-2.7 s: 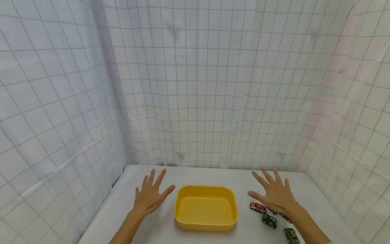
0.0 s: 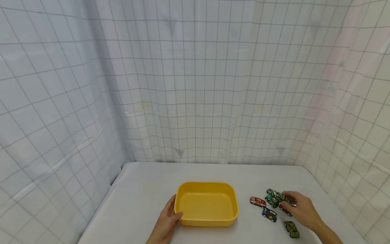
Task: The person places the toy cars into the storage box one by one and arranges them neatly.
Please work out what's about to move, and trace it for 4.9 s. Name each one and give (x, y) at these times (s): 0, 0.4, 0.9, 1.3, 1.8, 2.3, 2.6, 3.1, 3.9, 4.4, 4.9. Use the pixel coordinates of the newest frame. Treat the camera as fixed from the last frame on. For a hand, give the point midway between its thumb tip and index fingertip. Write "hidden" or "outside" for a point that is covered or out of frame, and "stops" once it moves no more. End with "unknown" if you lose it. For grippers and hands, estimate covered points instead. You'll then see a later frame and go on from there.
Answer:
dark green patterned toy car: (280, 197) (253, 185) (228, 184) (210, 185) (194, 194) (190, 197) stops
right hand: (274, 198) (248, 185) (222, 184) (205, 186) (188, 195) (185, 197) (186, 197) (187, 195) (195, 192) (203, 189) (213, 188)

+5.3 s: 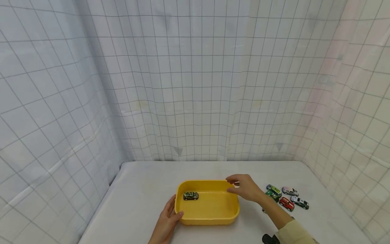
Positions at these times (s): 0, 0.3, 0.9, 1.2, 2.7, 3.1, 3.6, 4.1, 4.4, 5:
olive camouflage toy car: (292, 224) (292, 224) (292, 224) (292, 224) (289, 221) (289, 220) (282, 208) (272, 199) (265, 196) (245, 190)
right hand: (220, 185) (227, 185) (244, 188) (254, 192) (283, 226) (284, 223) (278, 210) (267, 201) (260, 198) (240, 191)

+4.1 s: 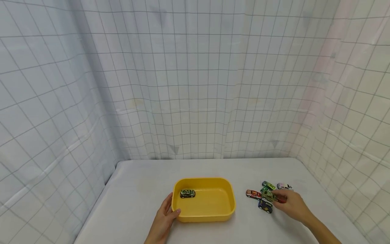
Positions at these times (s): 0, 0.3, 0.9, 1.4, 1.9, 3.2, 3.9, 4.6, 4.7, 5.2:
olive camouflage toy car: (269, 196) (262, 193) (242, 187) (224, 182) (209, 187) (203, 192) stops
right hand: (264, 198) (257, 195) (238, 189) (219, 184) (206, 187) (199, 192) (201, 189) (213, 185) (214, 185) (228, 185)

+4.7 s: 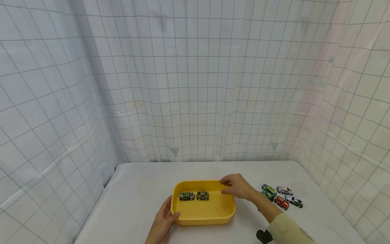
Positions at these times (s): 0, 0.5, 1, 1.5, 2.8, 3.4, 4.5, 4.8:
dark blue toy car: (265, 209) (265, 209) (265, 209) (265, 209) (261, 204) (253, 194) (225, 185) (219, 184)
right hand: (214, 187) (227, 188) (239, 192) (250, 197) (253, 205) (246, 194) (217, 186) (211, 186)

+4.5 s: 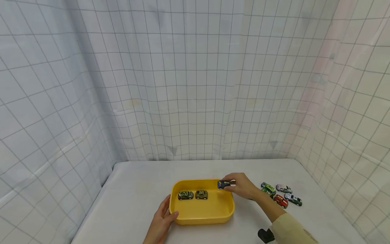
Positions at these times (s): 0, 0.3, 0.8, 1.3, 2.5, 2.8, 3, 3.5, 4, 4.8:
dark blue toy car: (224, 184) (218, 184) (213, 189) (213, 192) (214, 195) stops
right hand: (216, 185) (210, 185) (205, 190) (206, 193) (209, 186) (214, 184) (218, 183) (229, 186) (241, 192) (244, 197)

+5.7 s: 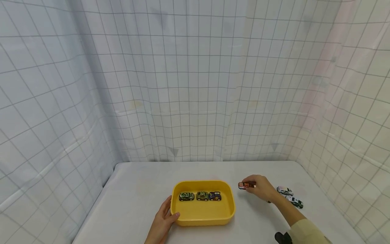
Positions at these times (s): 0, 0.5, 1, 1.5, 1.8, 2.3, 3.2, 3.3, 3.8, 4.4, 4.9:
red and white toy race car: (246, 185) (230, 184) (215, 188) (199, 193) (190, 198) (184, 202) stops
right hand: (237, 186) (221, 185) (206, 188) (191, 194) (183, 199) (177, 202) (176, 204) (177, 203) (182, 200) (192, 197) (201, 193)

